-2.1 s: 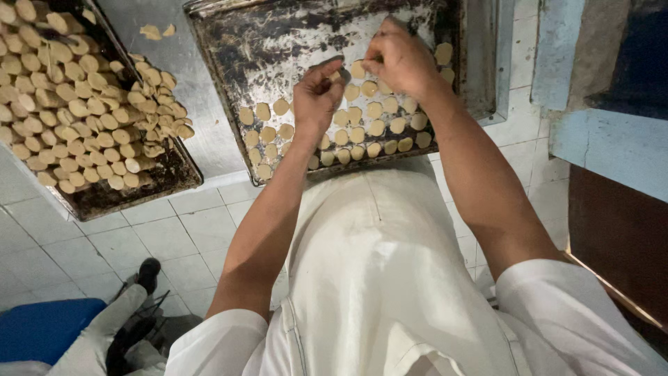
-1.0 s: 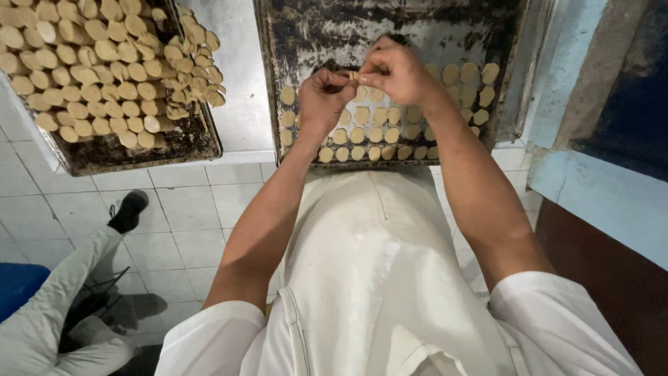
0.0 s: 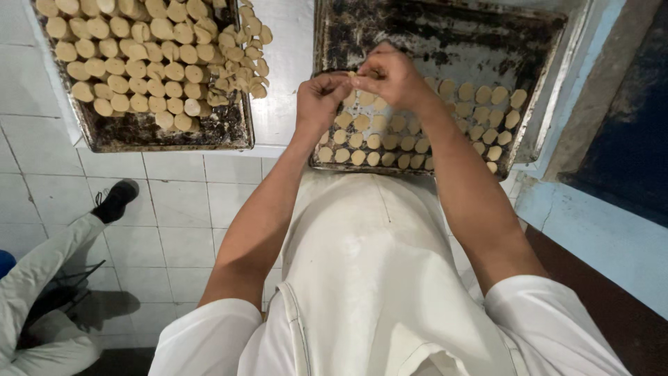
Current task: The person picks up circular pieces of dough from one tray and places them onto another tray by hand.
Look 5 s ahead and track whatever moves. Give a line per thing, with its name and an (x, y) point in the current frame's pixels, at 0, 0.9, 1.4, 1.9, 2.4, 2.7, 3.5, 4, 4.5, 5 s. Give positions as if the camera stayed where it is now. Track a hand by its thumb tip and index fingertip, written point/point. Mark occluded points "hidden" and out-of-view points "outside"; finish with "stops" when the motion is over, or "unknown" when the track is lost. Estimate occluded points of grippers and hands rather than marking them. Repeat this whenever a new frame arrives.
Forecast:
stack of dough rounds: hidden (182, 122) (290, 48) (300, 54) (328, 62) (341, 62) (364, 66) (372, 71) (379, 71) (388, 69)
flat dough round: hidden hidden hidden (338, 55) hidden hidden (367, 55) stops
left hand: (349, 83)/(350, 80) (200, 139)/(162, 115) (302, 64)/(294, 40) (314, 60)/(310, 40) (335, 70)/(337, 52) (342, 65)/(343, 53) (369, 75)/(372, 58) (375, 82)/(376, 65) (384, 80)/(385, 65) (391, 80)/(393, 65)
right hand: (360, 82)/(368, 77) (372, 73)/(381, 72) (333, 56)/(336, 54) (336, 64)/(351, 61) (347, 67)/(355, 65) (360, 62)/(368, 64) (380, 70)/(390, 71) (380, 78)/(389, 75) (387, 79)/(394, 79) (397, 82)/(408, 81)

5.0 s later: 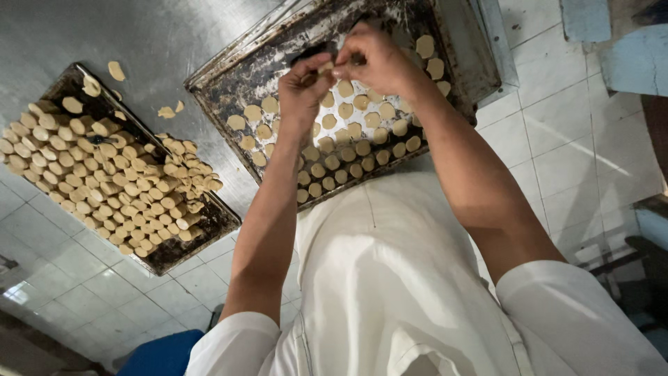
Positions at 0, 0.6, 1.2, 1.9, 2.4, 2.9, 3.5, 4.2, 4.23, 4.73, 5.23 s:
stack of dough rounds: (326, 69) (341, 62) (365, 55) (376, 38) (381, 33) (374, 37) (360, 43) (360, 33) (362, 29) (392, 17) hidden
left hand: (333, 78)/(329, 62) (346, 69)/(343, 54) (370, 62)/(367, 43) (380, 50)/(371, 33) (380, 44)/(373, 42) (375, 47)/(371, 50) (358, 53)/(357, 51) (358, 44)/(359, 43) (359, 43)/(360, 43) (380, 22)/(382, 10) (380, 31)/(378, 15)
right hand: (341, 74)/(352, 65) (364, 53)/(372, 55) (379, 56)/(392, 50) (385, 38)/(389, 41) (399, 35)/(415, 30) (382, 35)/(390, 29) (369, 43)/(376, 37) (376, 15)/(383, 17) (384, 7)/(387, 8) (413, 1)/(414, 5) outside

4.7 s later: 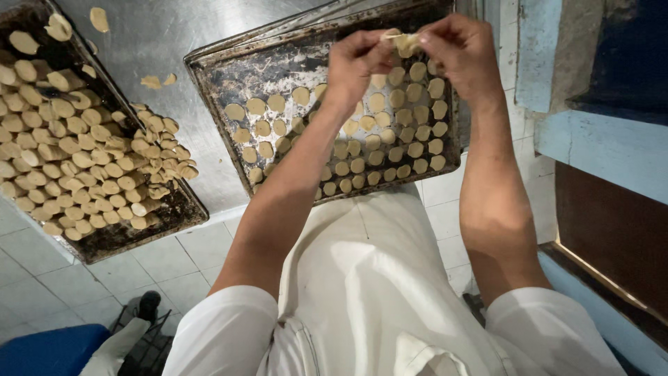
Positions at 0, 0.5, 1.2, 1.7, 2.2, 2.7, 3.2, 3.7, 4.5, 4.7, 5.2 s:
stack of dough rounds: hidden hidden hidden (237, 50) (253, 64) (253, 60) hidden hidden hidden hidden hidden
stack of dough rounds: hidden hidden hidden hidden hidden hidden hidden hidden (249, 78) (279, 65) (285, 66)
right hand: (427, 35)/(426, 39) (456, 19)/(466, 5) (325, 74)/(323, 58) (270, 59)/(274, 52) (263, 62)/(269, 61) (277, 47)/(288, 50) (308, 39)/(322, 39) (318, 49)/(333, 44) (300, 60)/(303, 52) (296, 65)/(299, 62) (305, 66)/(313, 64)

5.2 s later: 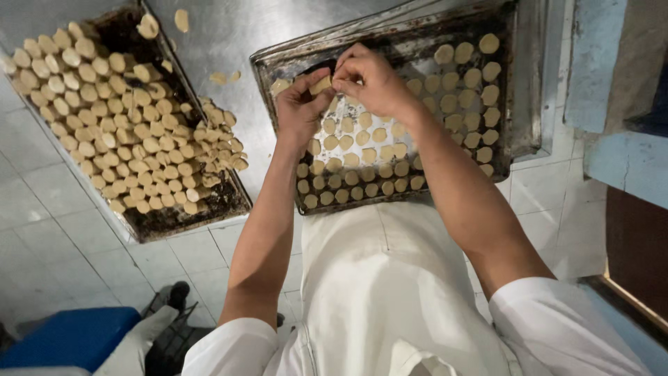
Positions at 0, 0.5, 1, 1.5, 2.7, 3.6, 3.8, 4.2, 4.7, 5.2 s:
stack of dough rounds: (320, 85) (327, 81) (341, 83) (357, 79) hidden hidden hidden hidden hidden hidden
stack of dough rounds: hidden hidden hidden hidden hidden (358, 78) (358, 77) (371, 75) (358, 79) (274, 87)
left hand: (332, 91)/(328, 71) (338, 88)/(335, 70) (350, 90)/(350, 72) (362, 84)/(358, 79) (365, 69)/(361, 66) (367, 86)/(367, 67) (366, 85)/(365, 67) (377, 83)/(378, 66) (363, 84)/(363, 66) (282, 90)/(274, 71)
right hand: (338, 86)/(346, 84) (348, 84)/(358, 79) (354, 84)/(362, 82) (368, 74)/(370, 78) (397, 64)/(405, 63) (376, 79)/(379, 76) (373, 82)/(378, 79) (382, 80)/(387, 79) (375, 80)/(384, 76) (292, 54)/(302, 51)

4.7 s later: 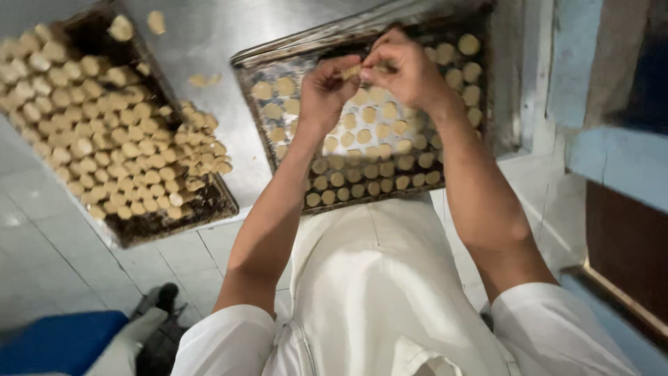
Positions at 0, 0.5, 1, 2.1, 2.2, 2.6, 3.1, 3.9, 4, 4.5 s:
stack of dough rounds: (351, 72) (265, 83) (276, 70) (305, 55) (307, 52) (328, 44) (343, 40) (358, 37) (368, 33) hidden
left hand: (356, 78)/(355, 59) (273, 86)/(264, 67) (283, 74)/(277, 58) (313, 63)/(309, 44) (316, 63)/(313, 42) (331, 54)/(319, 37) (344, 50)/(337, 53) (356, 44)/(358, 41) (364, 40)/(367, 38) (394, 19)/(387, 7)
right hand: (368, 73)/(376, 69) (282, 48)/(292, 45) (287, 70)/(292, 67) (333, 49)/(342, 47) (342, 45)/(355, 41) (341, 48)/(350, 45) (360, 42)/(372, 43) (377, 33)/(391, 30) (381, 36)/(392, 33) (414, 9)/(432, 14)

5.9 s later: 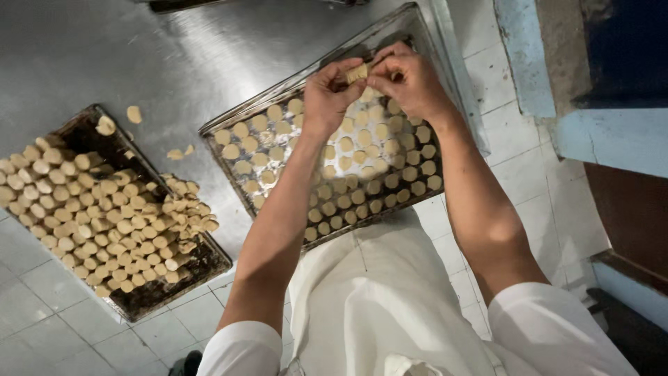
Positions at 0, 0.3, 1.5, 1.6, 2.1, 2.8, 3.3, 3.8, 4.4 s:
dark stained baking tray: (336, 148) (336, 148) (341, 116) (337, 70) outside hidden hidden hidden hidden
stack of dough rounds: (357, 73) (356, 73) (205, 194) (175, 164) (183, 224) (243, 255) (264, 246) (274, 240) (275, 238)
left hand: (365, 83)/(360, 61) (363, 82)/(359, 64) (209, 183)/(195, 181) (181, 157)/(172, 155) (195, 231)/(179, 217) (251, 260)/(241, 247) (265, 249)/(264, 237) (278, 247)/(275, 232) (276, 245)/(273, 230)
right hand: (369, 83)/(372, 79) (372, 78)/(372, 75) (465, 171)/(442, 151) (475, 138)/(444, 122) outside (244, 265)/(248, 263) (292, 234)/(295, 229) (288, 237)/(296, 232) (283, 238)/(286, 236)

